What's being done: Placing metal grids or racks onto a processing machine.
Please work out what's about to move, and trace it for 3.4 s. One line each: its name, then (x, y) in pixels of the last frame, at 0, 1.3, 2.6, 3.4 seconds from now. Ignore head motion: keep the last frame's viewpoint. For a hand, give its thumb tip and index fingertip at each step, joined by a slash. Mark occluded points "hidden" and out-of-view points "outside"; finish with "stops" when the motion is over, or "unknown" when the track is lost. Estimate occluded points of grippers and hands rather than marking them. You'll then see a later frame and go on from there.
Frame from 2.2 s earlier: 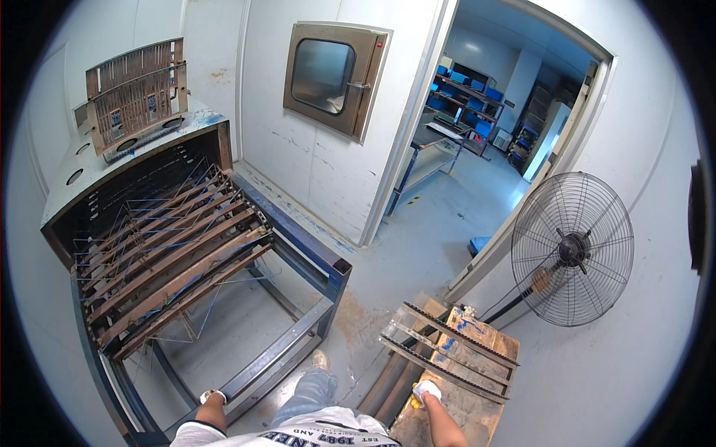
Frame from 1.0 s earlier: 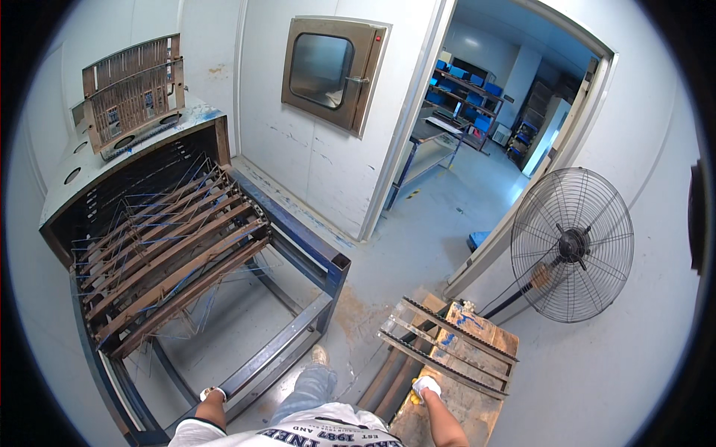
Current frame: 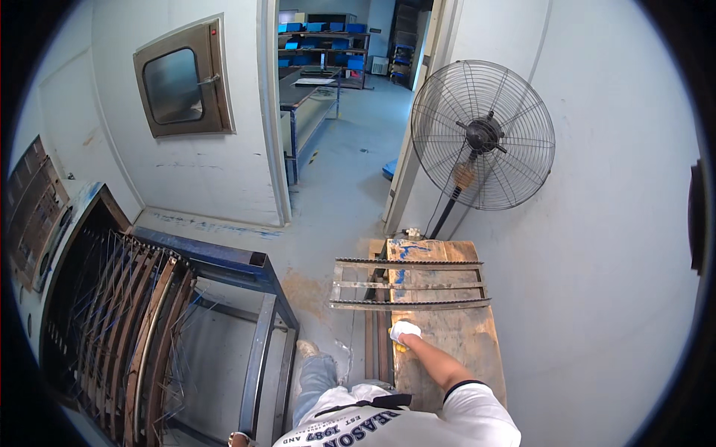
left hand: (242, 431)/(235, 433) (252, 446)/outside stops

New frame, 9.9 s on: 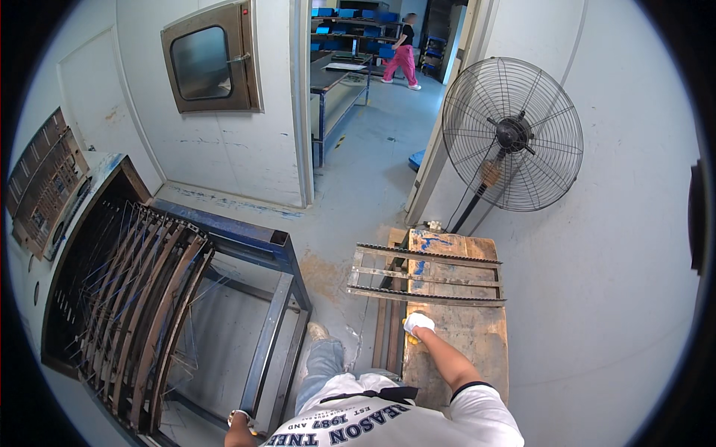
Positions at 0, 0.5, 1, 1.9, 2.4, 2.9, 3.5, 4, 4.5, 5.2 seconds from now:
left hand: (254, 431)/(246, 432) (254, 420)/(249, 424) (252, 415)/(246, 418) (253, 416)/(246, 420) (253, 417)/(245, 420) (252, 420)/(246, 423) (254, 422)/(246, 424) (254, 423)/(247, 425) (249, 419)/(247, 422) (251, 425)/(246, 428)

